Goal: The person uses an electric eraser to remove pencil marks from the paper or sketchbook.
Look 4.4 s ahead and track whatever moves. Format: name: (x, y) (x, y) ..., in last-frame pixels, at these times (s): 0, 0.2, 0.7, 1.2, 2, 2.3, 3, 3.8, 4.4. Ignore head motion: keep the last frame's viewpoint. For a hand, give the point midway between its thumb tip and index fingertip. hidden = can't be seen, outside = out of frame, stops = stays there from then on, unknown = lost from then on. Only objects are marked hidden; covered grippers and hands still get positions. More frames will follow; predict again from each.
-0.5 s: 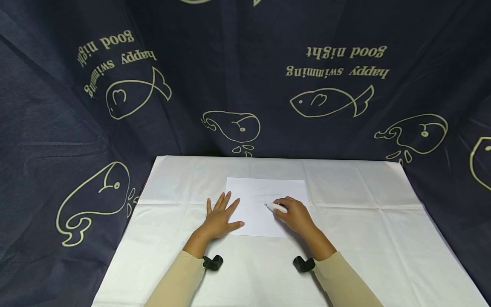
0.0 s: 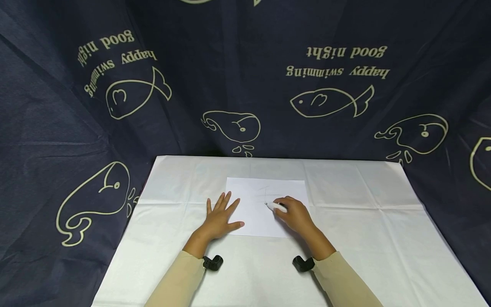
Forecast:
white electric eraser: (276, 207) (277, 206) (278, 206) (277, 205) (277, 204) (279, 206) (282, 206) (282, 205) (288, 205)
right hand: (279, 207) (279, 206) (280, 206) (279, 205) (279, 204) (281, 205) (284, 205) (285, 205) (291, 205)

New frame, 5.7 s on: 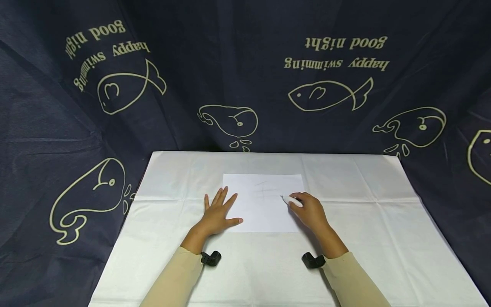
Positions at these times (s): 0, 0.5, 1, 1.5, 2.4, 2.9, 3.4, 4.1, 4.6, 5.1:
white electric eraser: (292, 201) (292, 201) (290, 201) (290, 201) (289, 201) (288, 200) (287, 200) (291, 200) (282, 200) (280, 200)
right hand: (295, 200) (294, 200) (294, 200) (293, 199) (291, 200) (290, 200) (289, 200) (293, 200) (285, 200) (283, 200)

